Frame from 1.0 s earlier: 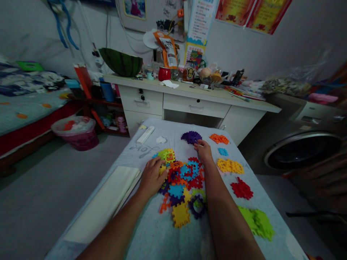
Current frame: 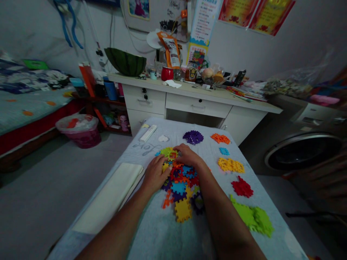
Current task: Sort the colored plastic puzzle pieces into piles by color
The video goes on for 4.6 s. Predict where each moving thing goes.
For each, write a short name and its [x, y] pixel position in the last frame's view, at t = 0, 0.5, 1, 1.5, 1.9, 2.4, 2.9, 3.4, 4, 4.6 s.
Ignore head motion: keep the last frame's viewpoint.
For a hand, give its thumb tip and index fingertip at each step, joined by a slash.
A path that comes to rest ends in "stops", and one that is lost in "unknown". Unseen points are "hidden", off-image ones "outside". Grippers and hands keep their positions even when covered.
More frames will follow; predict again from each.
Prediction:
lime green frame piece: [173, 155] [184, 151] [242, 179] [258, 213] [259, 215] hidden hidden hidden hidden hidden
orange square frame piece: [205, 172] [205, 172] [205, 172] [205, 172] [205, 172] [205, 172] [205, 172] [206, 176] [209, 175] [222, 148]
right hand: [176, 161]/[173, 151] [185, 149]/[184, 147] [242, 178]/[240, 176] [260, 210]/[257, 206] [255, 211]/[249, 207] [232, 216]/[231, 194] [216, 194]/[210, 182] [214, 182]/[209, 180] [214, 183]/[212, 181] [223, 152]/[223, 151]

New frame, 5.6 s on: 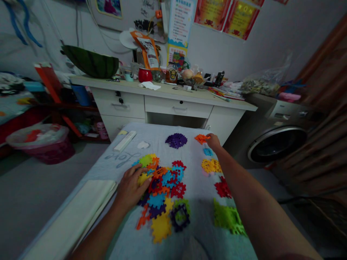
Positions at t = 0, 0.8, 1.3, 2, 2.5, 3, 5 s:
blue frame piece: [171, 178] [177, 167] [187, 160] [200, 151] [208, 150] stops
red puzzle piece: [178, 165] [178, 165] [178, 165] [178, 165] [178, 165] [179, 166] [220, 188]
right hand: [207, 139]/[206, 137] [183, 171]/[180, 168] [195, 162]/[191, 160] [201, 156]/[198, 147] [212, 153]/[208, 146] [185, 173]/[177, 160] [213, 206]/[211, 205]

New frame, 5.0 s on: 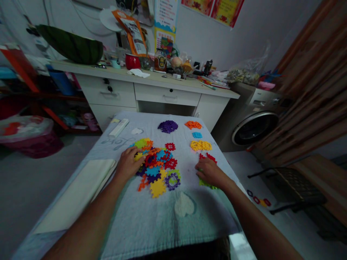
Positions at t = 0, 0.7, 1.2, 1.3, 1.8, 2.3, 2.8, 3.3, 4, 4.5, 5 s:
red cutout piece: [170, 147] [170, 147] [171, 147] [174, 147] [210, 157] [206, 159] hidden hidden hidden hidden hidden
red square frame piece: [171, 163] [171, 163] [171, 163] [171, 163] [171, 163] [171, 163] [170, 162] [170, 160] [176, 154] [177, 155] [212, 155]
right hand: [198, 172]/[197, 172] [190, 163]/[188, 160] [173, 150]/[169, 144] [177, 150]/[173, 143] [213, 162]/[208, 153] [207, 161]/[203, 154] [168, 160]/[166, 149] [168, 161]/[166, 152] [181, 150]/[180, 152] [175, 158]/[177, 148] [213, 160]/[209, 151]

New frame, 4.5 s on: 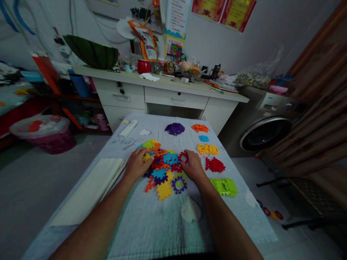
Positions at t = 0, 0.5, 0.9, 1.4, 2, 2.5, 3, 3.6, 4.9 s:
red square frame piece: [183, 157] [220, 160] [219, 164] [216, 164] [216, 164] hidden hidden hidden hidden
blue puzzle piece: [168, 157] [168, 157] [168, 157] [168, 157] [167, 158] [176, 150] [208, 135] [205, 138] [205, 138]
blue ring piece: hidden hidden hidden hidden hidden hidden [173, 159] [173, 159] [180, 146]
right hand: [182, 161]/[184, 151] [220, 165]/[216, 155] [223, 170]/[217, 158] [217, 163]/[213, 153] [173, 160]/[167, 158] [185, 153]/[180, 151] [213, 138]/[211, 136] [214, 140]/[212, 137] [182, 146]/[180, 144]

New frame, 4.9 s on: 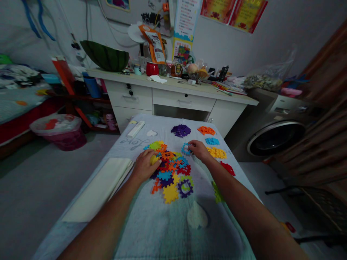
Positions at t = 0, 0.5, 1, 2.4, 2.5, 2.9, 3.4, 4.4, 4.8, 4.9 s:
blue ring piece: [187, 149] [188, 149] [206, 139] [211, 140] [211, 140] [211, 140] [211, 140] hidden hidden hidden
blue cutout piece: [182, 162] [182, 162] [182, 162] [189, 153] [190, 154] [193, 149] [192, 147] [210, 140] stops
right hand: [189, 148]/[187, 146] [190, 153]/[188, 146] [208, 142]/[205, 137] [190, 149]/[189, 157] [191, 148]/[191, 156] [198, 150]/[197, 148] [193, 152]/[192, 144] [215, 140]/[212, 135] [181, 160]/[176, 152] [179, 161]/[173, 156]

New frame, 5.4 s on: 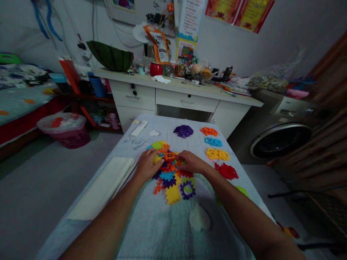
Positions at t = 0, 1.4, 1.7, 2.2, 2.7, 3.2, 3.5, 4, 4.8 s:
orange cutout piece: [177, 163] [208, 130] [209, 130] [209, 130] [209, 130] [209, 130] hidden hidden hidden
orange window piece: [170, 156] [170, 156] [170, 156] [171, 155] [184, 142] [187, 148] [201, 134] [205, 129] [207, 130]
right hand: [180, 168]/[177, 162] [210, 128]/[211, 127] [213, 131]/[211, 128] [175, 158]/[172, 151] [188, 143]/[186, 143] [190, 153]/[186, 147] [199, 138]/[200, 134] [206, 131]/[207, 130] [180, 144]/[179, 142]

